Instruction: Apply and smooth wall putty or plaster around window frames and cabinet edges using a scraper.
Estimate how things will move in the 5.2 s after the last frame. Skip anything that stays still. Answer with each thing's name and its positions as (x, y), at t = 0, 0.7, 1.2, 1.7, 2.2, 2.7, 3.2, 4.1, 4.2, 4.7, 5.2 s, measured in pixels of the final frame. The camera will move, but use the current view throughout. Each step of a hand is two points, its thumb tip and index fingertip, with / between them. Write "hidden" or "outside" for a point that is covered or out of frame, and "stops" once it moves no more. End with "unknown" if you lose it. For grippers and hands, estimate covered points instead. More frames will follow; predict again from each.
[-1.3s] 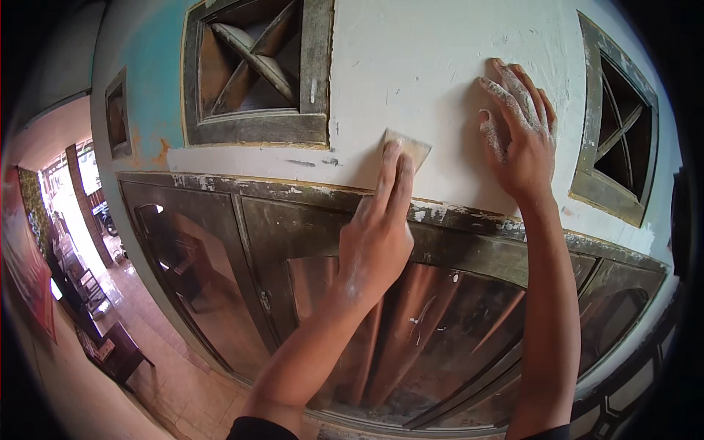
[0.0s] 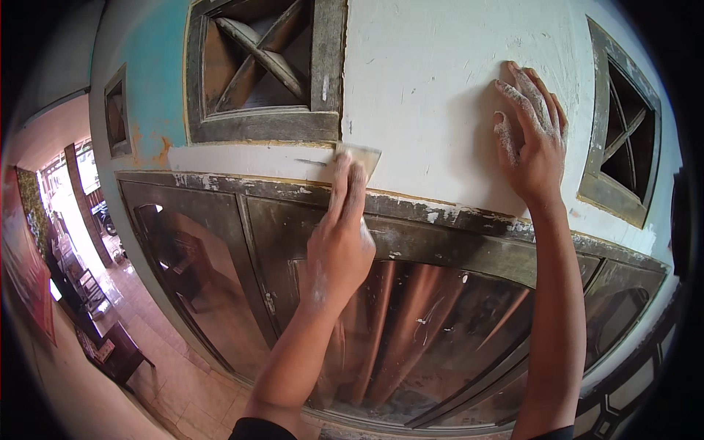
small metal putty scraper: (356, 164) (336, 176) (314, 194) (308, 181) (309, 186) (314, 189) (309, 195) (289, 181) (287, 169) (284, 179) (281, 172)
left hand: (350, 222)/(356, 166) (329, 229)/(335, 185) (311, 248)/(318, 203) (308, 238)/(314, 196) (309, 239)/(315, 194) (312, 243)/(315, 198) (309, 246)/(312, 202) (288, 227)/(294, 186) (286, 223)/(293, 181) (283, 223)/(289, 185) (279, 220)/(287, 181)
right hand: (503, 116)/(498, 83) (505, 116)/(500, 83) (506, 116)/(501, 85) (508, 116)/(503, 86) (491, 124)/(476, 85) (403, 119)/(383, 78) stops

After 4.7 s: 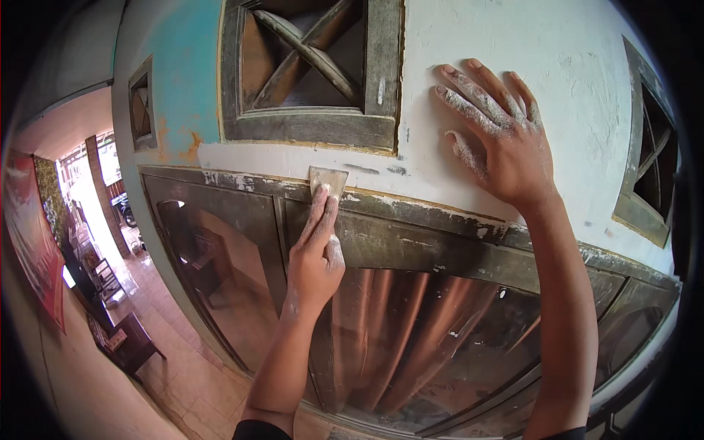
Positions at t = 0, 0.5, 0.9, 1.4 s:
small metal putty scraper: (327, 184) (324, 176) (320, 172) (317, 171)
left hand: (322, 230)/(333, 191) (319, 227)/(331, 186) (317, 223)/(328, 181) (312, 220)/(323, 178)

